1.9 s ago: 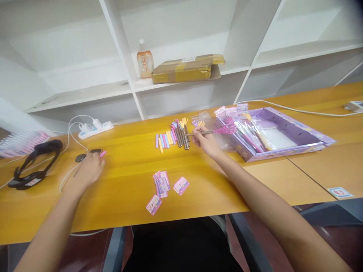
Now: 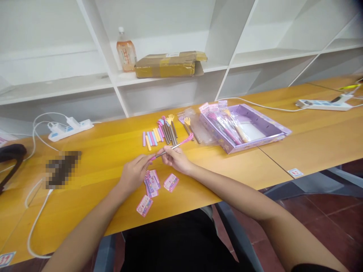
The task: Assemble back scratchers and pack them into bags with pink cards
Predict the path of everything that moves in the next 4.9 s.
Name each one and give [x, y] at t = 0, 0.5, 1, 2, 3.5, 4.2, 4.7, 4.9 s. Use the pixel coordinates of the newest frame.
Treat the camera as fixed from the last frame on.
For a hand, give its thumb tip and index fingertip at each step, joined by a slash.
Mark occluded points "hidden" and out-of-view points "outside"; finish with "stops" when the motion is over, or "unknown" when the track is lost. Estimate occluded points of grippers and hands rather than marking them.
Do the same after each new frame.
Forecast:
pink-claw telescopic back scratcher: [174, 147] [166, 148] [165, 150] [155, 150] [173, 154] [170, 149] [163, 159] [165, 160]
pink handle sleeve: [151, 159] [151, 158] [152, 159] [141, 158] [100, 169] [121, 160] [150, 162] [152, 162]
left hand: [150, 163]/[156, 157] [151, 159]/[153, 158] [152, 162]/[156, 157] [146, 158]/[146, 158] [101, 172]/[103, 167] [122, 163]/[124, 159] [148, 165]/[151, 161] [145, 166]/[155, 160]
right hand: [165, 147]/[159, 156] [179, 129]/[170, 138] [173, 135]/[167, 141] [165, 146]/[163, 147] [244, 141]/[243, 140] [214, 139]/[212, 142] [176, 156]/[177, 159] [174, 157]/[176, 159]

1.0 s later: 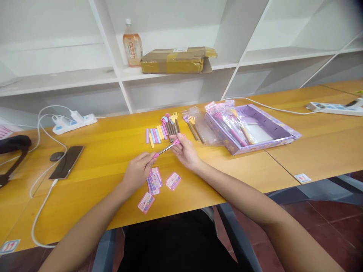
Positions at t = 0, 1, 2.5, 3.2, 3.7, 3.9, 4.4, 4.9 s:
pink-claw telescopic back scratcher: [168, 148] [158, 147] [177, 152] [174, 147] [166, 156] [168, 157] [167, 150] [173, 155]
pink handle sleeve: [154, 156] [143, 155] [102, 164] [124, 156] [153, 159] [155, 159] [116, 158] [96, 168]
left hand: [155, 159]/[159, 155] [149, 155]/[149, 154] [104, 167]/[105, 162] [125, 159]/[127, 155] [151, 162]/[154, 158] [148, 163]/[158, 158] [104, 165]/[118, 156] [96, 173]/[99, 166]
right hand: [177, 133]/[171, 139] [168, 144]/[166, 144] [251, 142]/[249, 141] [220, 139]/[217, 141] [180, 154]/[180, 157] [177, 155]/[179, 157] [219, 144]/[214, 146] [248, 145]/[244, 145]

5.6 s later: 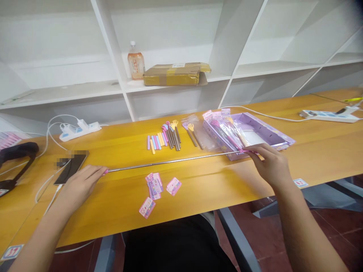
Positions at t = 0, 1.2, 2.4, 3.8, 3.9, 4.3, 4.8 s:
pink-claw telescopic back scratcher: [176, 161] [163, 168] [180, 166] [162, 149] [161, 150] [163, 152] [158, 144]
pink handle sleeve: [104, 173] [150, 172] [103, 182] [148, 155] [147, 156] [149, 160] [150, 157]
clear plastic bag: hidden hidden hidden hidden hidden [200, 132] [169, 119]
left hand: [97, 177]/[108, 171] [150, 174]/[151, 171] [107, 186]/[106, 180] [149, 155]/[151, 156] [149, 158]/[150, 157] [151, 160]/[152, 157] [152, 159]/[156, 158]
right hand: [247, 151]/[243, 150] [172, 166]/[172, 168] [253, 152]/[250, 149] [200, 134]/[204, 132] [202, 136]/[206, 134] [207, 133]/[208, 132] [176, 140]/[178, 141]

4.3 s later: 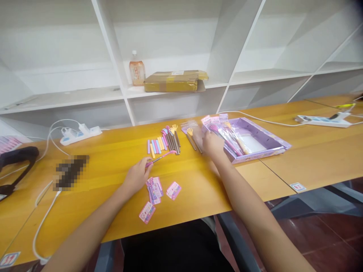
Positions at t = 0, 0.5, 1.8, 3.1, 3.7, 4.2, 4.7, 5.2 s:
pink-claw telescopic back scratcher: [163, 156] [158, 148] [154, 162] [146, 155] [137, 158] [134, 148] [145, 149] [150, 149]
pink handle sleeve: [150, 164] [150, 161] hidden [160, 160] [158, 169] [147, 164] [155, 170] [157, 168]
clear plastic bag: [200, 136] [170, 124] [113, 146] [109, 145] [125, 148] [136, 150] [145, 149] [150, 150]
left hand: [151, 164]/[152, 161] [152, 163]/[156, 162] [133, 152]/[135, 155] [133, 150]/[136, 152] [150, 163]/[155, 165] [153, 163]/[155, 170] [155, 168]/[161, 175] [162, 175]/[162, 169]
right hand: [206, 138]/[207, 137] [176, 145]/[178, 145] [163, 164]/[165, 168] [165, 164]/[162, 160] [163, 184]/[158, 164] [161, 183]/[157, 165] [159, 174]/[161, 173] [161, 173]/[164, 168]

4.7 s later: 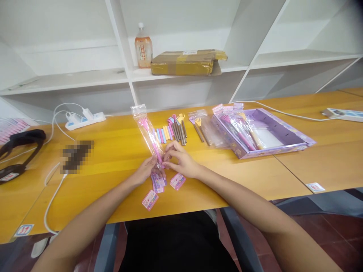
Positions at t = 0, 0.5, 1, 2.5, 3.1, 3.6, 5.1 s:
pink-claw telescopic back scratcher: [150, 137] [154, 138] [154, 174] [170, 198] [172, 197] stops
pink handle sleeve: [159, 159] [161, 157] [159, 207] [178, 231] [178, 232] [178, 232] [179, 235]
clear plastic bag: [149, 138] [154, 139] [157, 187] [171, 203] [173, 202] [173, 202] [175, 206]
pink card: [178, 181] [178, 181] [176, 182] [161, 163] [166, 152] [165, 155] [167, 159]
left hand: [159, 157]/[164, 165] [167, 165]/[166, 159] [156, 152]/[155, 150] [155, 152]/[160, 157] [166, 163]/[167, 152] [166, 162]/[167, 153] [163, 163]/[170, 155]
right hand: [163, 164]/[165, 163] [165, 163]/[169, 157] [179, 194]/[173, 181] [166, 168]/[167, 168] [170, 154]/[166, 148] [172, 153]/[166, 149] [171, 150]/[171, 148]

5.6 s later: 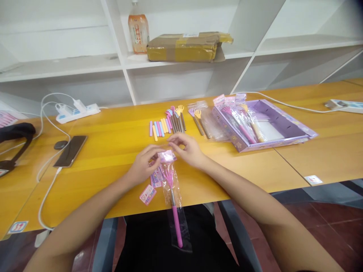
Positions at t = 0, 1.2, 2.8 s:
pink-claw telescopic back scratcher: [171, 191] [171, 193] [243, 123]
pink handle sleeve: [177, 227] [177, 226] [251, 136]
clear plastic bag: [173, 199] [172, 202] [244, 121]
pink card: [166, 156] [164, 157] [233, 95]
right hand: [169, 144]/[168, 142] [167, 161]/[169, 160] unknown

